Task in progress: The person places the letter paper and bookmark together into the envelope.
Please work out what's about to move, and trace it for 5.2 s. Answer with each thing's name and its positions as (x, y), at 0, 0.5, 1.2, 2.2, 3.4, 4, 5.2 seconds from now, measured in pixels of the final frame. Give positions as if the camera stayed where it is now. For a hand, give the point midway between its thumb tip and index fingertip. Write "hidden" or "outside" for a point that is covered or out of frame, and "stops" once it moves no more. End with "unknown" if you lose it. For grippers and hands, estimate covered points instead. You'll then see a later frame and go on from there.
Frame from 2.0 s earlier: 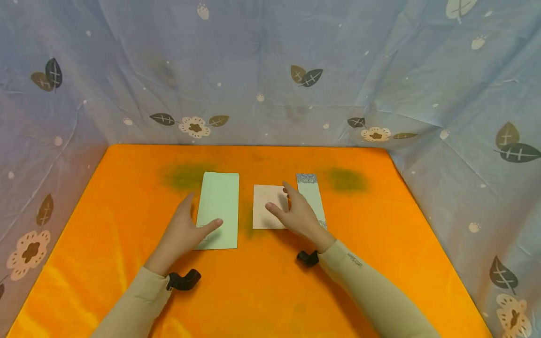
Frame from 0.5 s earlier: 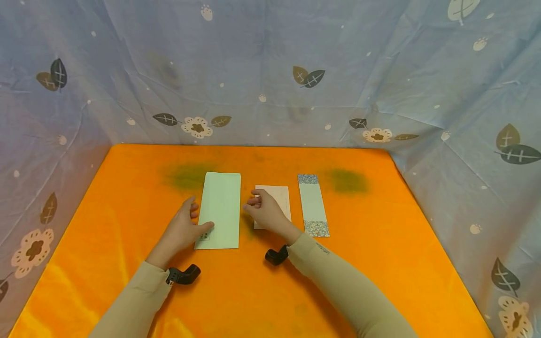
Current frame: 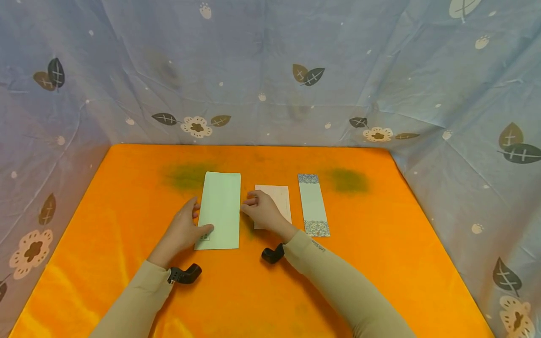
left hand: (204, 211) (203, 210) (203, 206) (205, 206) (216, 207) (218, 212) (214, 213)
right hand: (245, 200) (242, 202) (244, 201) (251, 202) (253, 202) (251, 204) (268, 193)

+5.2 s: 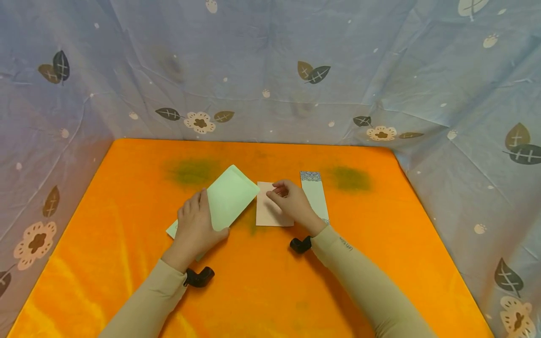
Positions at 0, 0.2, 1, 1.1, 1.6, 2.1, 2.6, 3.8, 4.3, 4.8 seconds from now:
pale pink folded letter paper: (275, 204) (275, 204) (275, 204) (275, 204) (274, 204) (273, 206) (271, 207) (275, 203) (279, 191) (277, 193)
right hand: (271, 191) (275, 187) (281, 183) (281, 183) (282, 186) (280, 190) (280, 192) (291, 184) (301, 177) (297, 180)

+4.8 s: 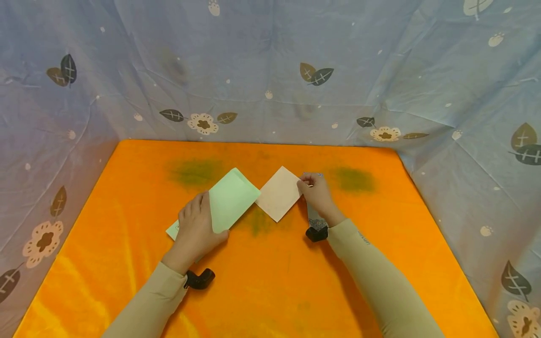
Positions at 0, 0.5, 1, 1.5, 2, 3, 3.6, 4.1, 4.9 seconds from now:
pale pink folded letter paper: (280, 193) (277, 198) (276, 198) (276, 199) (281, 190) (282, 173) (279, 175) (278, 178) (273, 181)
right hand: (300, 181) (292, 188) (291, 192) (295, 191) (305, 181) (309, 172) (307, 173) (305, 172) (301, 174)

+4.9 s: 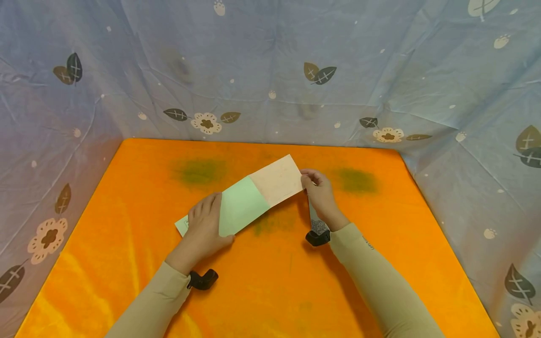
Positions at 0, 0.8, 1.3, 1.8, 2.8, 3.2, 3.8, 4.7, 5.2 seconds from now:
pale pink folded letter paper: (276, 181) (270, 185) (269, 185) (268, 187) (266, 187) (265, 188) (263, 189) hidden hidden
right hand: (304, 174) (294, 177) (291, 180) (286, 183) (278, 188) (275, 190) (271, 194) (267, 197) (285, 187)

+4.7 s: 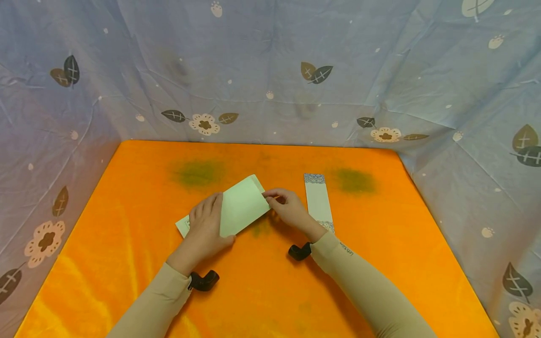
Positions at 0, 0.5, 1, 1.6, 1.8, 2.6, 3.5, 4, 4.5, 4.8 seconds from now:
right hand: (265, 198) (284, 188) (307, 184) (321, 184) (323, 185) (323, 192) (324, 193) (329, 193) (327, 185) (327, 180)

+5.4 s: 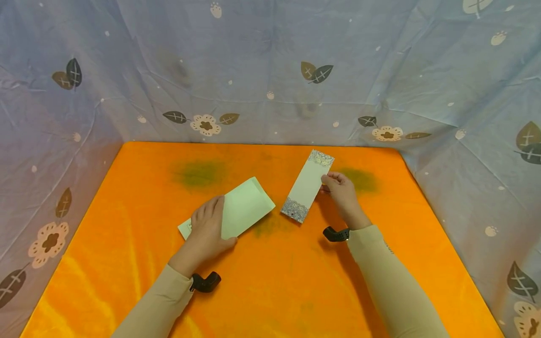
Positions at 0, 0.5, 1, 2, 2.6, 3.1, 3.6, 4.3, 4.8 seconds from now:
white bookmark with blue patterned ends: (308, 186) (305, 179) (299, 176) (291, 175) (286, 181) (286, 182) (283, 184) (278, 188) (276, 189)
right hand: (326, 175) (324, 174) (320, 173) (310, 175) (309, 175) (312, 172) (311, 173) (307, 176) (306, 177)

